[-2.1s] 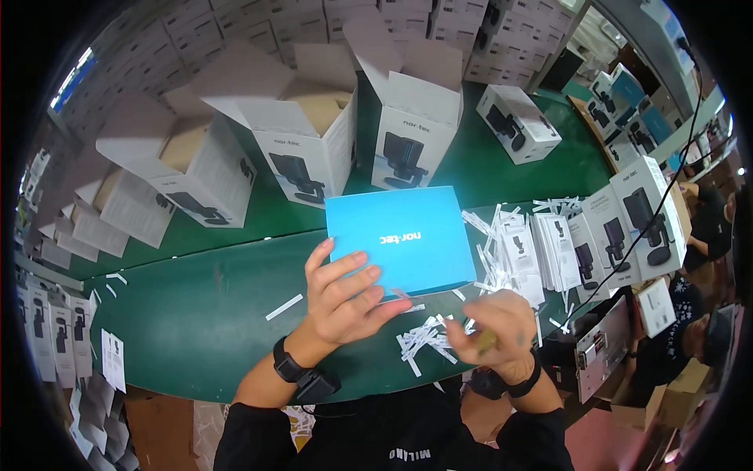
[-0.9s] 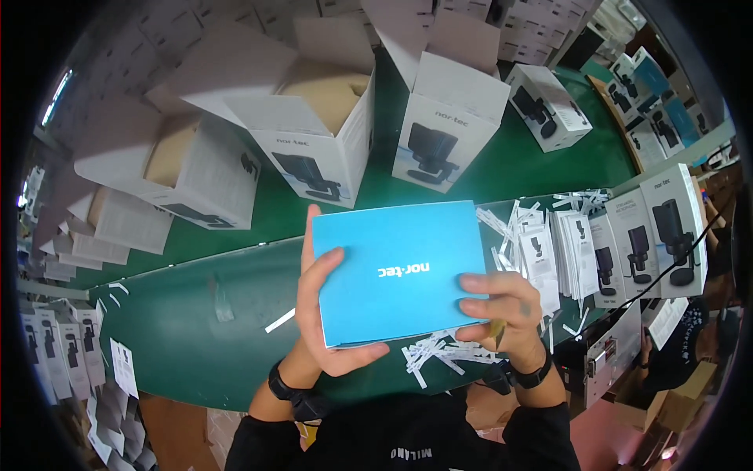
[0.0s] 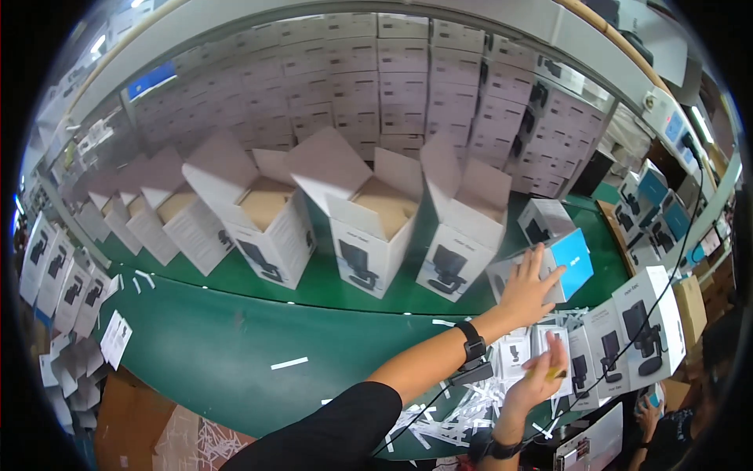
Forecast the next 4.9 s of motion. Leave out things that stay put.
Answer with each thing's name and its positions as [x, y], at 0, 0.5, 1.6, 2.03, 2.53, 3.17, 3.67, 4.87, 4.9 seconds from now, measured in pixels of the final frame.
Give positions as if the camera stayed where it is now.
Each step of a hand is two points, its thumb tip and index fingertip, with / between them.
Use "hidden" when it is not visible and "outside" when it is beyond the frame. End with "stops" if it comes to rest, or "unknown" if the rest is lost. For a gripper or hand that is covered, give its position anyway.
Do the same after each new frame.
white nor-tec box with open flaps: [461, 241] [461, 241] [174, 309] [199, 306] stops
white nor-tec box with open flaps: [371, 230] [371, 230] [135, 327] [165, 347] stops
white nor-tec box with blue lid: [268, 230] [268, 230] [268, 230] [268, 230] [360, 244] [420, 337] [440, 340] stops
small yellow utility knife: [554, 374] [509, 242] [210, 355] [553, 338] [561, 364] [514, 404] [492, 348] [494, 325] [495, 321]
white instruction leaflet: hidden hidden hidden [551, 338] [556, 333] [366, 342] hidden hidden hidden
left hand: [549, 303]/[562, 263] [448, 297]/[431, 282] [160, 343]/[115, 339] [329, 256]/[262, 229] [367, 274]/[316, 240] [385, 389]/[374, 323] [446, 403]/[452, 343] [451, 388]/[448, 377] [450, 388]/[447, 377]
right hand: [544, 351]/[558, 336] [487, 238]/[499, 247] [200, 352]/[195, 333] [548, 339]/[553, 333] [559, 358]/[563, 358] [473, 396]/[495, 393] [469, 350]/[482, 349] [477, 313]/[493, 312] [479, 314]/[496, 312]

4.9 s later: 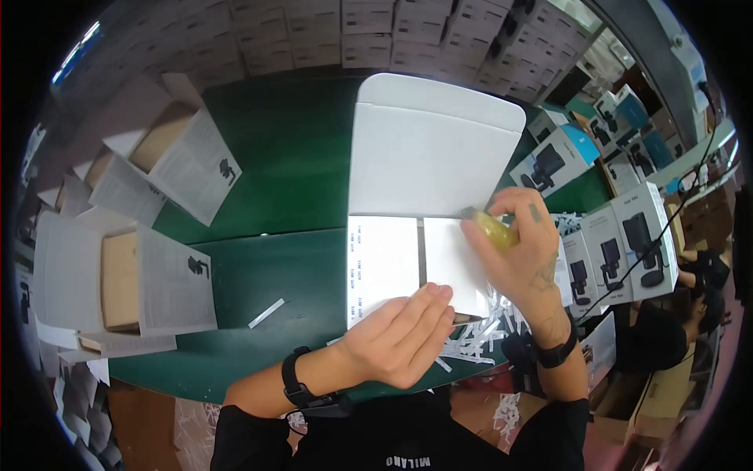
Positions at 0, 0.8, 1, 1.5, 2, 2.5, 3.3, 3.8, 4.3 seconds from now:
white nor-tec box with blue lid: [418, 261] [411, 251] [404, 252] [440, 247] [454, 250] [454, 262] [447, 254] [443, 258] [434, 257]
small yellow utility knife: [493, 228] [416, 220] [407, 228] [571, 149] [545, 269] [530, 303] [552, 285] [556, 264] [509, 303]
white tape backing strip: [355, 268] [355, 268] [355, 268] [535, 141] [537, 273] hidden hidden hidden hidden
left hand: [445, 322]/[440, 308] [466, 301]/[464, 290] [467, 308]/[459, 297] [468, 303]/[463, 293] [440, 349]/[451, 331] [453, 302]/[466, 306] [456, 301]/[467, 307] [437, 299]/[449, 317] [401, 314]/[389, 258]
right hand: [470, 220]/[493, 216] [434, 210]/[441, 212] [423, 218]/[435, 222] [564, 121]/[546, 130] [553, 269]/[553, 249] [533, 308]/[546, 270] [531, 276]/[566, 228] [528, 248]/[563, 210] [463, 301]/[492, 280]

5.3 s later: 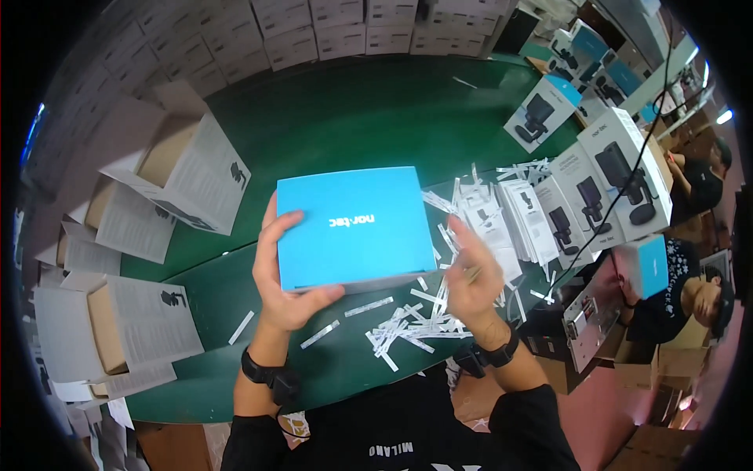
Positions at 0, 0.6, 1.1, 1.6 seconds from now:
white nor-tec box with blue lid: [353, 228] [341, 122] stops
white nor-tec box with open flaps: [188, 168] [188, 168] [229, 203] [371, 254]
small yellow utility knife: [467, 271] [533, 235] [554, 281] [459, 336]
white instruction leaflet: [532, 221] [529, 214] [500, 205] [335, 276]
left hand: [341, 282]/[298, 209] [299, 169]/[231, 141] [267, 274]/[195, 238] [366, 340]/[282, 297]
right hand: [434, 265]/[448, 241] [531, 238]/[538, 232] [505, 249]/[528, 231] [402, 336]/[421, 306]

